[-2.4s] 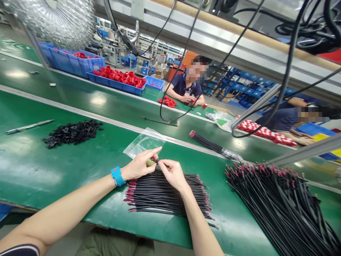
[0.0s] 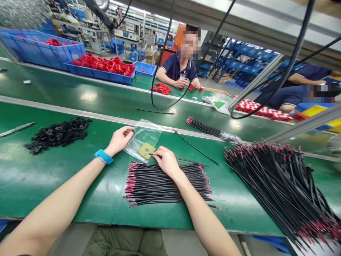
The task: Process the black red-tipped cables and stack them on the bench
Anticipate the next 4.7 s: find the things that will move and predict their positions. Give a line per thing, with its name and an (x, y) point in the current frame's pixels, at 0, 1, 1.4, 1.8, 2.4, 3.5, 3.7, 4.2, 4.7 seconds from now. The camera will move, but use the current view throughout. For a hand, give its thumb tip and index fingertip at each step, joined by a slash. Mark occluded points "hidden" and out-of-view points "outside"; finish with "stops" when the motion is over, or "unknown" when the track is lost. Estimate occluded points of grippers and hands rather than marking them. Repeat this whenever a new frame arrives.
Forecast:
black red-tipped cable: (178, 159) (184, 164) (185, 164) (183, 165) (183, 163) (198, 155) (192, 150) (179, 147) (179, 147)
black red-tipped cable: hidden hidden hidden hidden hidden hidden hidden (175, 165) (185, 163)
small black plastic clip: (133, 131) (148, 144) (152, 148) (152, 149) (153, 151) (176, 133) (170, 129) (155, 142) (155, 142)
left hand: (134, 133)/(134, 130) (148, 145)/(151, 142) (151, 150)/(155, 148) (151, 150)/(155, 147) (151, 152)/(154, 151) (138, 136)/(140, 132) (135, 134)/(138, 131) (98, 125)/(92, 125) (92, 127)/(90, 127)
right hand: (154, 155)/(152, 156) (158, 149)/(155, 151) (156, 150)/(155, 152) (155, 150)/(152, 153) (156, 151)/(153, 154) (180, 138)/(179, 137) (174, 133)/(172, 133) (147, 167)/(148, 166) (158, 152)/(155, 153)

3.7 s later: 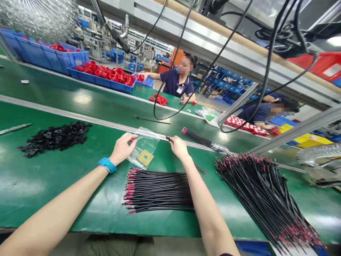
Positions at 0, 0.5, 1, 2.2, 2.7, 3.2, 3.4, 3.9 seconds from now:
black red-tipped cable: (188, 159) (177, 156) stops
black red-tipped cable: hidden (172, 172) (181, 170) (179, 168) (179, 169) (179, 171) stops
small black plastic clip: (168, 138) (153, 149) stops
small black plastic clip: hidden hidden hidden (147, 150) (151, 156) (151, 155) (152, 156) (154, 157)
left hand: (136, 141)/(138, 139) (99, 130)/(93, 130) (93, 131)/(90, 131) (148, 151)/(150, 147) (152, 158)/(152, 155) (152, 158)/(152, 155) (153, 159)/(153, 157) (153, 159)/(156, 154)
right hand: (171, 142)/(169, 141) (145, 173)/(147, 172) (156, 159)/(154, 160) (159, 155)/(155, 156) (157, 157)/(154, 158) (154, 157)/(152, 159) (155, 158)/(151, 161) (157, 157)/(154, 161)

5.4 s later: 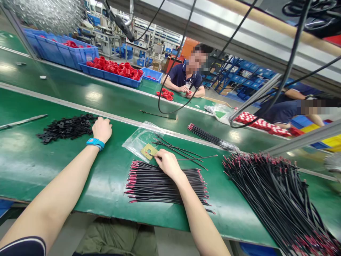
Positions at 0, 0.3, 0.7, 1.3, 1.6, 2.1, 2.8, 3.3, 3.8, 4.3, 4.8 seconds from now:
black red-tipped cable: (186, 159) (183, 163) (184, 163) (183, 162) (189, 161) (183, 164) (184, 169) (193, 150) (183, 146) stops
small black plastic clip: hidden (138, 130) (151, 143) (155, 144) (155, 144) (157, 149) (158, 151) (168, 135) hidden hidden hidden
left hand: (111, 125)/(109, 123) (140, 134)/(139, 128) (152, 145)/(154, 140) (152, 147)/(155, 143) (153, 147)/(155, 140) (156, 152)/(159, 151) (156, 152)/(159, 152) (114, 122)/(111, 114) (102, 122)/(97, 117) (105, 122)/(100, 121) (108, 120)/(108, 119)
right hand: (157, 157)/(155, 158) (160, 150)/(157, 151) (161, 149)/(159, 151) (160, 150)/(159, 149) (162, 150)/(159, 147) (159, 151)/(158, 155) (159, 149)/(158, 159) (169, 139)/(167, 136) (151, 168)/(154, 163) (151, 166)/(153, 167) (159, 154)/(156, 155)

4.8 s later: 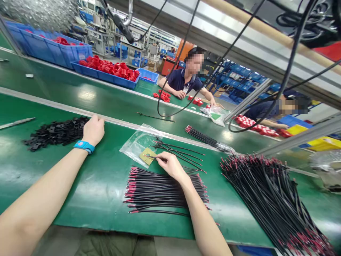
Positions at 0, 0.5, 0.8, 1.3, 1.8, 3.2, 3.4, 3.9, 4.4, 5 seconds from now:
black red-tipped cable: (180, 166) (182, 168) (183, 164) (184, 166) (185, 166) (181, 172) (182, 172) (183, 166) (191, 152) hidden
small black plastic clip: hidden (130, 131) (145, 144) (148, 148) (149, 150) (153, 158) (153, 157) (155, 153) (164, 141) hidden
left hand: (104, 124)/(104, 122) (131, 132)/(132, 130) (145, 145)/(148, 141) (148, 148)/(152, 144) (149, 150)/(153, 146) (149, 160)/(158, 146) (148, 160)/(158, 147) (146, 152)/(153, 148) (99, 123)/(94, 121) (94, 125)/(91, 125)
right hand: (158, 159)/(155, 159) (160, 159)/(157, 160) (161, 154)/(159, 153) (161, 153)/(159, 156) (163, 153)/(160, 152) (156, 157)/(154, 164) (155, 157)/(153, 164) (158, 155)/(156, 156) (168, 143)/(167, 142) (153, 167)/(154, 164)

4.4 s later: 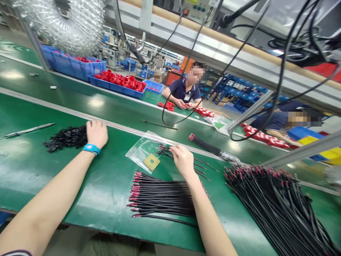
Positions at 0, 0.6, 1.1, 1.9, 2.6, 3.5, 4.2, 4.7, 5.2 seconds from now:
black red-tipped cable: hidden hidden (181, 182) (189, 171) (186, 174) (187, 178) (187, 179) (188, 180) (187, 183)
small black plastic clip: hidden hidden hidden hidden (121, 128) (152, 155) (152, 155) (156, 160) (157, 161)
left hand: (109, 129)/(105, 126) (105, 130)/(102, 130) (110, 130)/(109, 127) (118, 132)/(119, 129) (121, 130)/(122, 126) (152, 155)/(156, 152) (153, 155)/(155, 152) (155, 160)/(160, 158) (154, 161)/(160, 147)
right hand: (172, 149)/(170, 148) (156, 172)/(158, 169) (152, 178)/(156, 179) (166, 161)/(163, 159) (162, 164)/(161, 164) (163, 162)/(160, 164) (163, 163)/(160, 165) (162, 165)/(160, 163) (162, 164)/(160, 170)

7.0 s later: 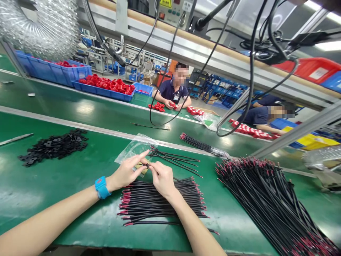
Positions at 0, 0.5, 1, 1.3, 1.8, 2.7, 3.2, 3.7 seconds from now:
black red-tipped cable: (176, 180) (174, 177) (178, 160) hidden hidden hidden hidden hidden
small black plastic clip: (148, 165) (147, 164) (157, 154) hidden hidden hidden hidden hidden
small black plastic clip: hidden hidden hidden hidden hidden hidden (141, 154) (144, 162)
left hand: (144, 167)/(149, 149) (144, 167)/(150, 152) (92, 138)/(88, 139) (93, 138)/(91, 139) (107, 140)/(106, 140) (101, 142)/(101, 145) (142, 157)/(143, 154) (145, 164)/(145, 161)
right hand: (152, 167)/(148, 168) (151, 166)/(148, 168) (162, 156)/(159, 154) (149, 178)/(150, 173) (146, 183)/(149, 182) (152, 169)/(151, 170) (155, 163)/(152, 164) (154, 165)/(149, 163)

